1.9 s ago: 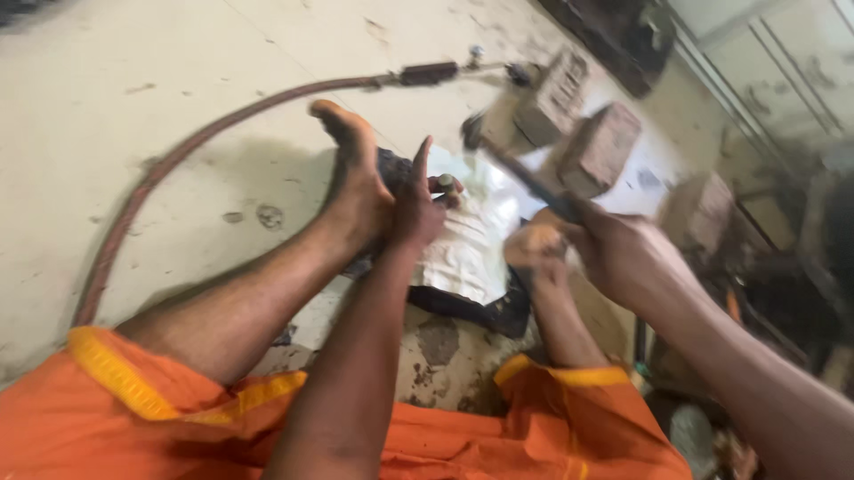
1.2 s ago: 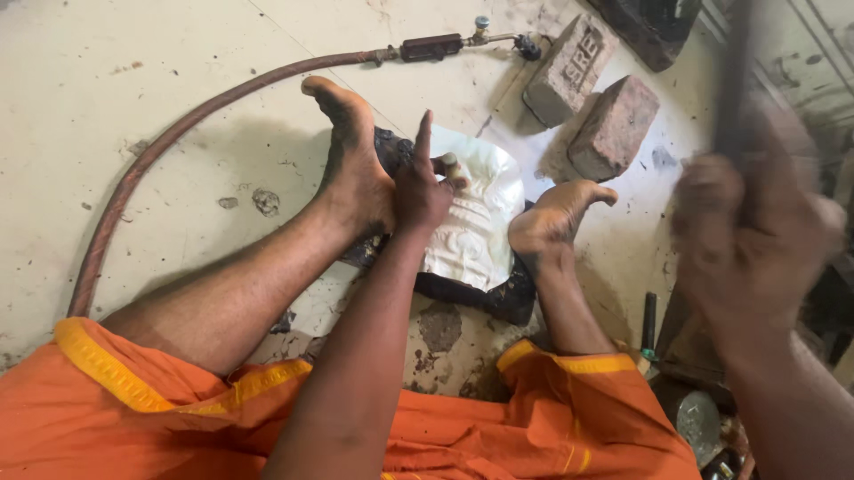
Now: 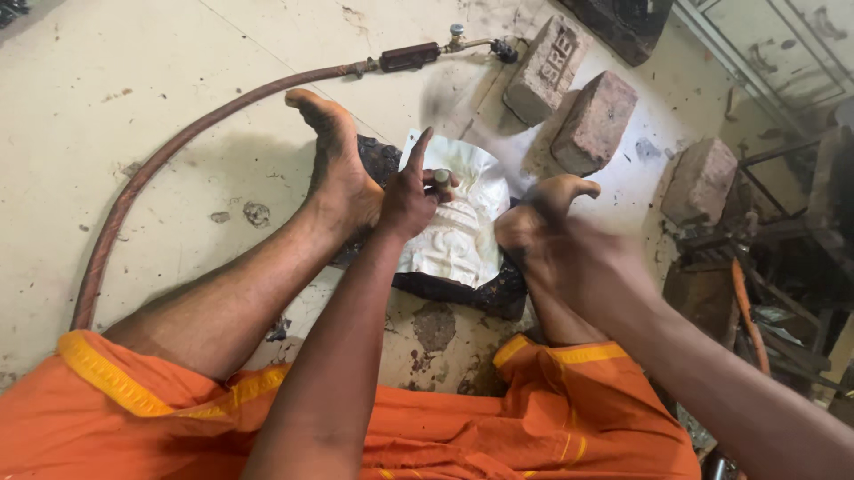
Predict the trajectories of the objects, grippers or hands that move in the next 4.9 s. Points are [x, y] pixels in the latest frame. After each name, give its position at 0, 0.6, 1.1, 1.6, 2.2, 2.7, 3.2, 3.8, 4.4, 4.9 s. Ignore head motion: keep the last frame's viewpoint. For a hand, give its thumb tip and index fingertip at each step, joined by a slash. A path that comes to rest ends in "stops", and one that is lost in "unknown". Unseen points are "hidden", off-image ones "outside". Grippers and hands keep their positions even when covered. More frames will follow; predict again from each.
hammer with dark handle: [514, 171] [507, 164] [575, 124] [528, 184] [755, 190] [672, 232] [624, 257] [640, 268] [655, 279] [524, 265]
small metal punch: [443, 183] [433, 174] [436, 176] [440, 178] [450, 189] [467, 188] [465, 193] [471, 200] stops
left hand: [443, 194]/[425, 131] [437, 184]/[413, 125] [435, 185]/[418, 124] [446, 189]/[431, 126] [448, 201]/[452, 137] [464, 201]/[471, 130] [476, 204]/[472, 193] [468, 216]/[468, 201] [465, 217]/[471, 197] [461, 216]/[468, 199]
right hand: [548, 237]/[557, 210] [555, 211]/[555, 167] [599, 221]/[615, 176] [570, 252]/[578, 204] [638, 260]/[672, 218] [568, 282]/[575, 246] [598, 328]/[598, 321] [574, 313]/[584, 292] [539, 305]/[548, 288] [545, 309]/[546, 306]

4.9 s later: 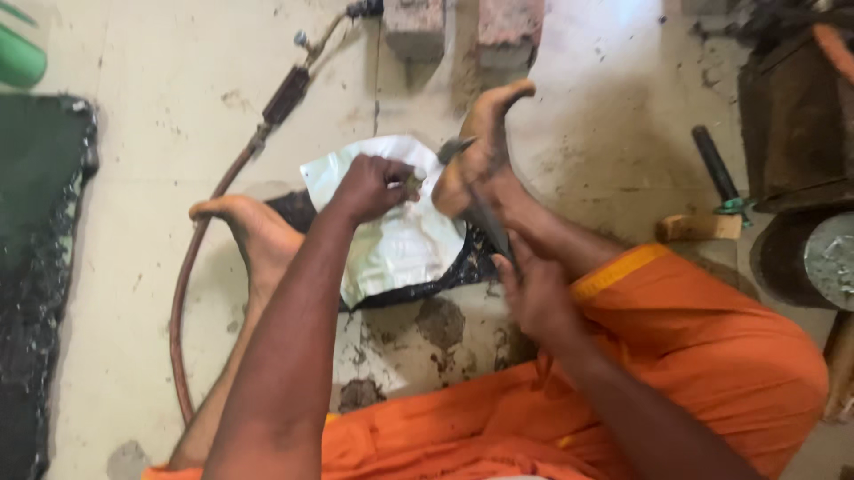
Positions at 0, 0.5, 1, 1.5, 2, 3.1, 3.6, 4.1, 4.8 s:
hammer with dark handle: [483, 213] [517, 192] [470, 216] [654, 174] [500, 221] [578, 333] [580, 396] [454, 475] [503, 449]
small metal punch: [414, 180] [392, 158] [417, 182] [428, 185] [427, 186] outside outside hidden hidden
left hand: [413, 196]/[413, 175] [410, 177]/[410, 168] [418, 192]/[420, 178] [425, 199]/[428, 177] [421, 194]/[424, 179] outside outside outside [317, 277]/[258, 252]
right hand: [528, 247]/[537, 238] [513, 268]/[523, 231] [510, 261]/[510, 247] [551, 251]/[558, 236] [528, 263]/[541, 239] [561, 387]/[585, 349] [567, 447]/[567, 405] outside/[481, 446] [502, 254]/[519, 227]

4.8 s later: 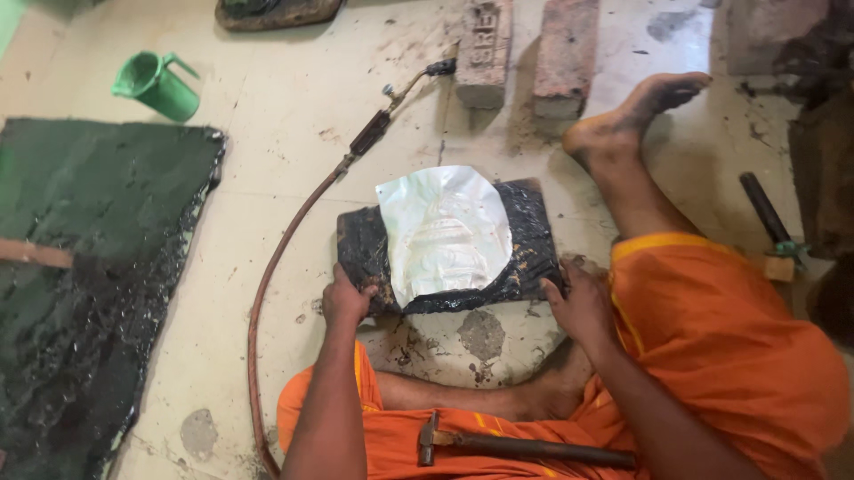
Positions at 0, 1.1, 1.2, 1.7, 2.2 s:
black pitch block with embossed silver sheet: [447, 247] [473, 255] [472, 254] [459, 272] [464, 272]
left hand: [377, 290]/[331, 264] [449, 331]/[422, 309] [448, 333]/[422, 310] [394, 327]/[385, 310] [404, 332]/[376, 294]
right hand: [548, 283]/[566, 261] [546, 191]/[567, 156] [542, 192]/[560, 160] [570, 261]/[575, 226] [556, 319]/[554, 288]

